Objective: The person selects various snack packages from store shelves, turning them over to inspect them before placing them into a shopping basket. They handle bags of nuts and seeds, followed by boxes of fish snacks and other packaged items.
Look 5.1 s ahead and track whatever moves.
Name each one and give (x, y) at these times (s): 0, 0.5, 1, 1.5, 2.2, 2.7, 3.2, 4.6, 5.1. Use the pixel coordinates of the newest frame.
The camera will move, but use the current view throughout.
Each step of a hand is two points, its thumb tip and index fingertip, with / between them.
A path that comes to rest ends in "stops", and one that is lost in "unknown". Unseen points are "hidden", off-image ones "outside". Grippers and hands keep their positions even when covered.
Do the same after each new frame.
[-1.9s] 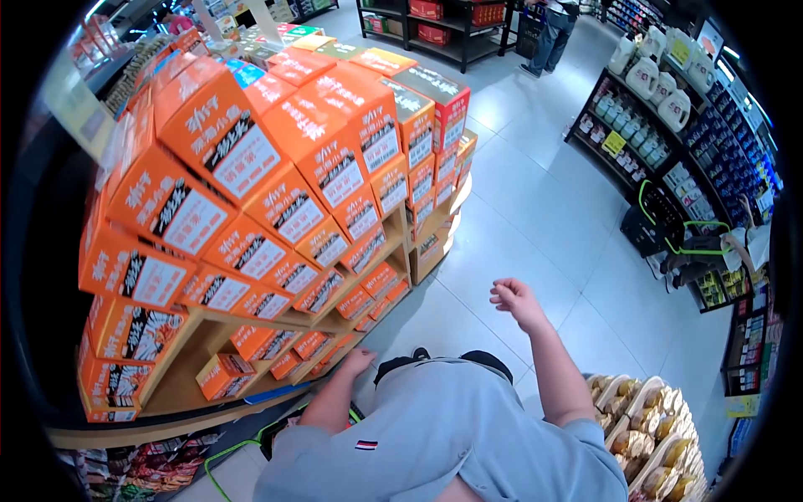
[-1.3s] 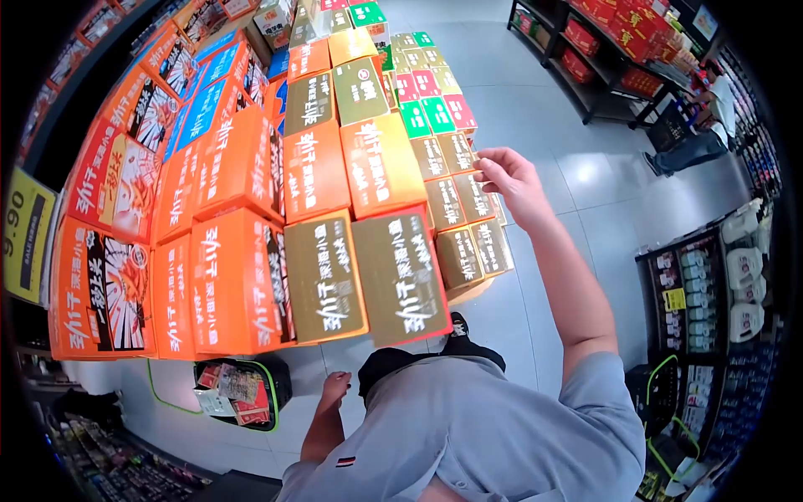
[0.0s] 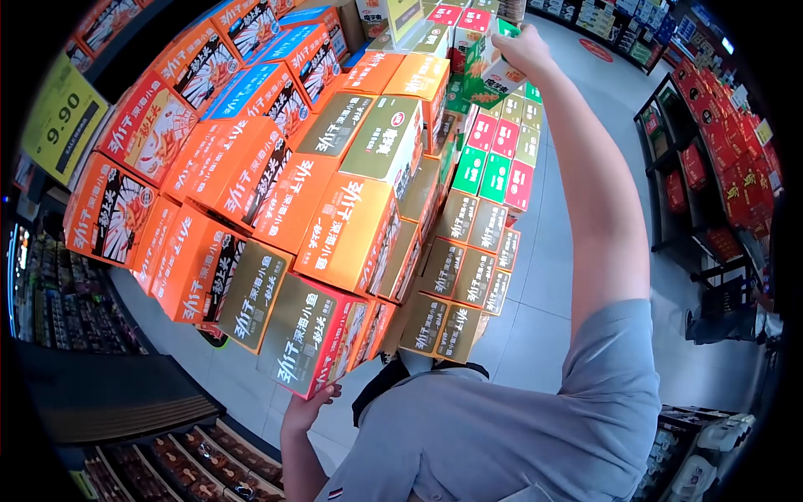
green and white snack box: (491, 68) (500, 212) (443, 311) (429, 332) (253, 429) (213, 335) (184, 302) (203, 323) (205, 323)
left hand: (329, 386)/(330, 381) (356, 414)/(372, 396) (453, 369)/(430, 315) (424, 355)/(415, 325) (276, 433)/(276, 421) (222, 351)/(219, 332) (185, 304)/(182, 297) (203, 335)/(197, 324) (159, 299)/(153, 291)
right hand: (491, 37)/(521, 36) (523, 197)/(541, 176) (442, 312)/(481, 280) (459, 325)/(466, 306) (431, 397)/(412, 394) (355, 390)/(351, 394) (270, 406)/(274, 410) (222, 427)/(226, 431) (203, 406)/(207, 409)

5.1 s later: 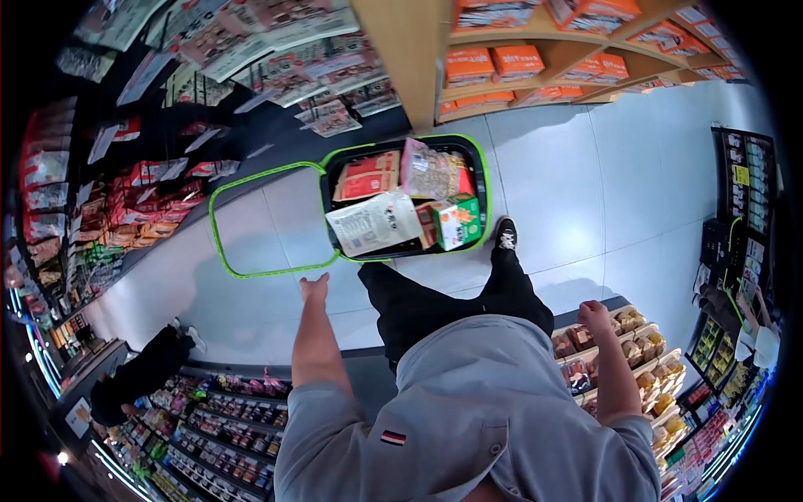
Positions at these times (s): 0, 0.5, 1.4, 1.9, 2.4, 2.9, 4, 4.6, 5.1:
black shopping basket with green handle: (405, 198) (409, 202) (432, 193) (451, 183) (473, 175) (493, 173) (521, 160) stops
left hand: (326, 274)/(299, 278) (233, 258)/(225, 261) (264, 282)/(264, 282) (272, 265)/(272, 265) (285, 245)/(282, 245) (324, 239)/(297, 238) (547, 233)/(530, 234) (682, 20)/outside unknown
right hand: (580, 306)/(579, 307) (432, 343)/(440, 347) (412, 360)/(417, 361) (480, 377)/(479, 379) (539, 332)/(536, 334) (600, 303)/(598, 306) (665, 180)/(662, 184) (670, 11)/(661, 5) unknown

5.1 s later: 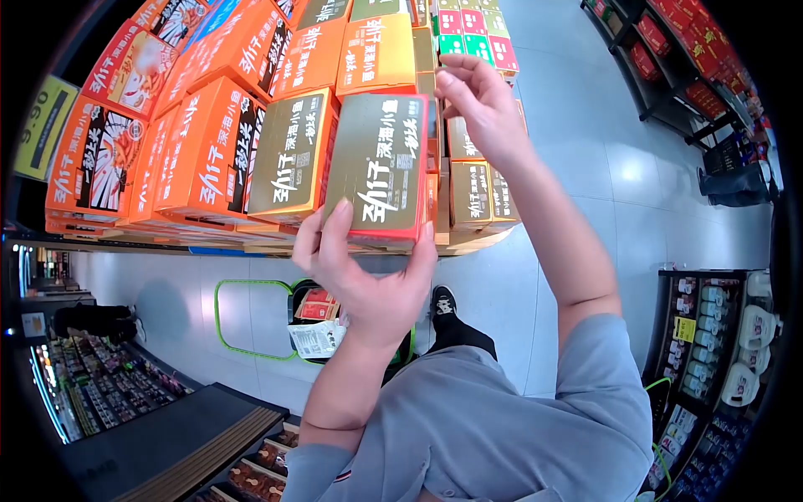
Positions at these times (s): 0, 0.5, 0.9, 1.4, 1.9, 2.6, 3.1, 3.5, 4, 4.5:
red fish snack box with olive top: (379, 167) (394, 332) (341, 356) (328, 359) (319, 382) (316, 367) (293, 347) (282, 315) (303, 302) (304, 303)
orange fish snack box: (378, 54) (378, 54) (383, 84) (394, 93) (430, 67) (415, 72) (494, 331) (337, 365) (333, 341) (333, 344)
left hand: (424, 233)/(338, 208) (394, 379)/(349, 354) (348, 374)/(320, 362) (329, 373)/(307, 367) (312, 389)/(295, 389) (307, 372)/(295, 376) (282, 351)/(275, 349) (270, 322)/(271, 320) (294, 310)/(293, 310) (293, 322)/(283, 308)
right hand: (443, 79)/(445, 66) (397, 37)/(416, 7) (392, 39)/(420, 18) (403, 27)/(419, 16) (468, 85)/(463, 11) (473, 92)/(449, 15) (501, 380)/(523, 340) (333, 372)/(358, 361) (336, 346)/(350, 335) (337, 364)/(348, 349)

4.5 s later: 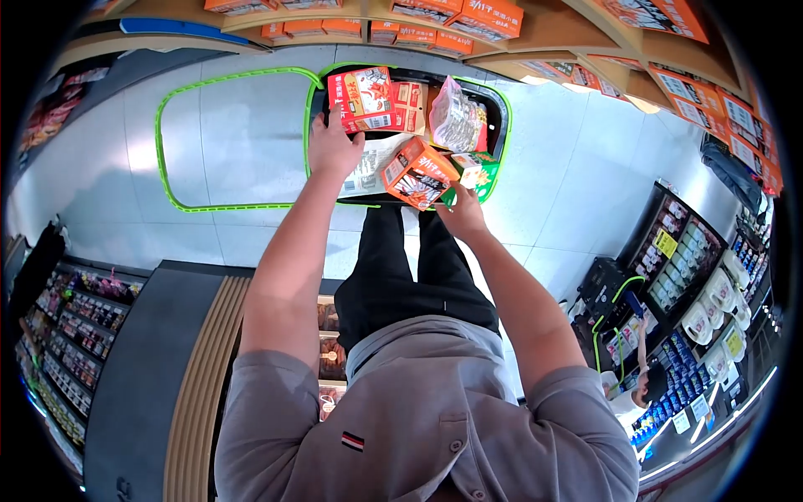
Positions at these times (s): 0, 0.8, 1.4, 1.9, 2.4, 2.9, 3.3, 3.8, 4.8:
left hand: (358, 134)/(332, 109) (396, 275)/(398, 278) (609, 223)/(598, 213) (749, 189)/(743, 169) (754, 167)/(748, 163) unknown
right hand: (440, 207)/(454, 182) (573, 233)/(573, 221) (640, 238)/(634, 232) (740, 210)/(734, 190) unknown

